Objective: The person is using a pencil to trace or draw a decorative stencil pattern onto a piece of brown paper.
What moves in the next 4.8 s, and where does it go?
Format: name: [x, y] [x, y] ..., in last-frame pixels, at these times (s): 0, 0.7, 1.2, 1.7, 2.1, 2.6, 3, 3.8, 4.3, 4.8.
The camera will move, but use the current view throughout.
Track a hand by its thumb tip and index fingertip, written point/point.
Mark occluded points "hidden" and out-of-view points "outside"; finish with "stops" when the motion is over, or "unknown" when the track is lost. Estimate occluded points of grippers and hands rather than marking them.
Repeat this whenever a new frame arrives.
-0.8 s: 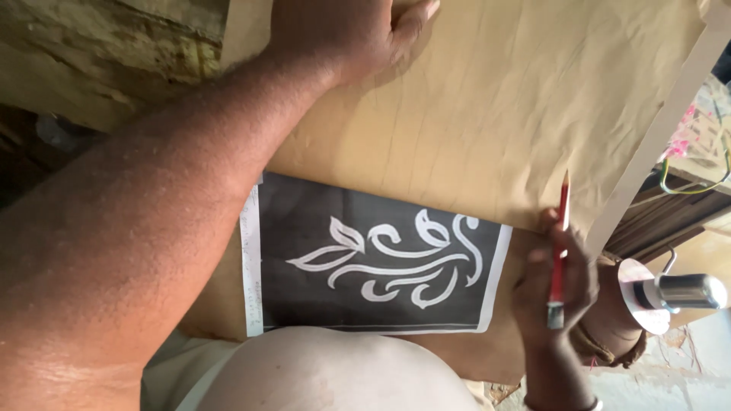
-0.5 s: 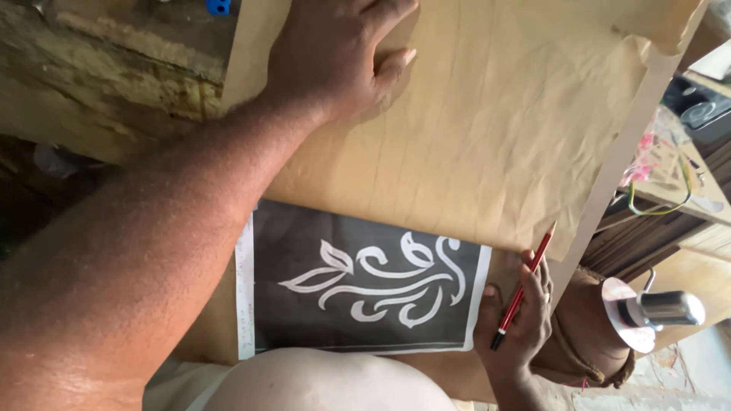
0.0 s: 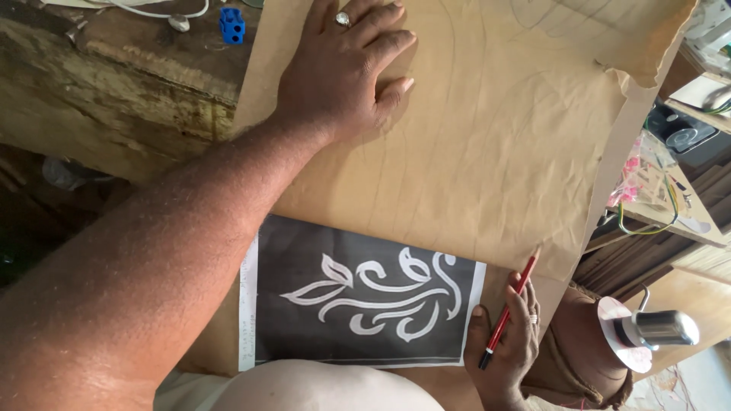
red pencil: [509, 308] [517, 313] [514, 312] [511, 315] [512, 314] [508, 317] [506, 318] [510, 321] [509, 323] [554, 286]
folded brown paper sheet: [451, 103] [463, 100] [487, 78] [487, 83] [487, 82] [483, 82] [480, 86] [476, 88] [431, 103] [397, 175]
left hand: [405, 84]/[404, 35] [403, 90]/[406, 39] [405, 90]/[412, 42] [406, 92]/[410, 43] [406, 90]/[412, 43] [403, 93]/[410, 45] [404, 95]/[409, 49] [400, 100]/[404, 54] [377, 178]/[359, 126] [377, 325]/[358, 273]
right hand: [482, 307]/[512, 289] [481, 309]/[520, 295] [479, 310]/[515, 299] [478, 311]/[512, 298] [483, 312]/[514, 298] [479, 312]/[510, 299] [480, 317]/[509, 299] [479, 318]/[512, 302] [482, 317]/[515, 303] [513, 291]/[565, 266]

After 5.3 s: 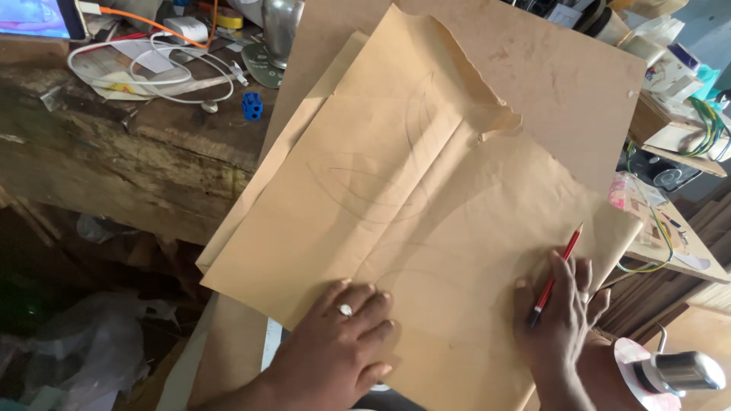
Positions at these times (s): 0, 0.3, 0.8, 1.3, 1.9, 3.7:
red pencil: [555, 275] [583, 221] [512, 232] [529, 223] [531, 238] [600, 212]
folded brown paper sheet: [417, 217] [436, 184] [450, 170] [465, 167] [484, 169] [469, 185]
left hand: [387, 371]/[388, 325] [369, 306]/[379, 263] [379, 295]/[386, 248] [410, 230]/[415, 182] [487, 86]/[479, 46] [511, 97]/[476, 66]
right hand: [522, 283]/[557, 255] [551, 233]/[579, 202] [484, 249]/[508, 214] [501, 241]/[522, 206] [502, 250]/[527, 219] [608, 227]/[602, 218]

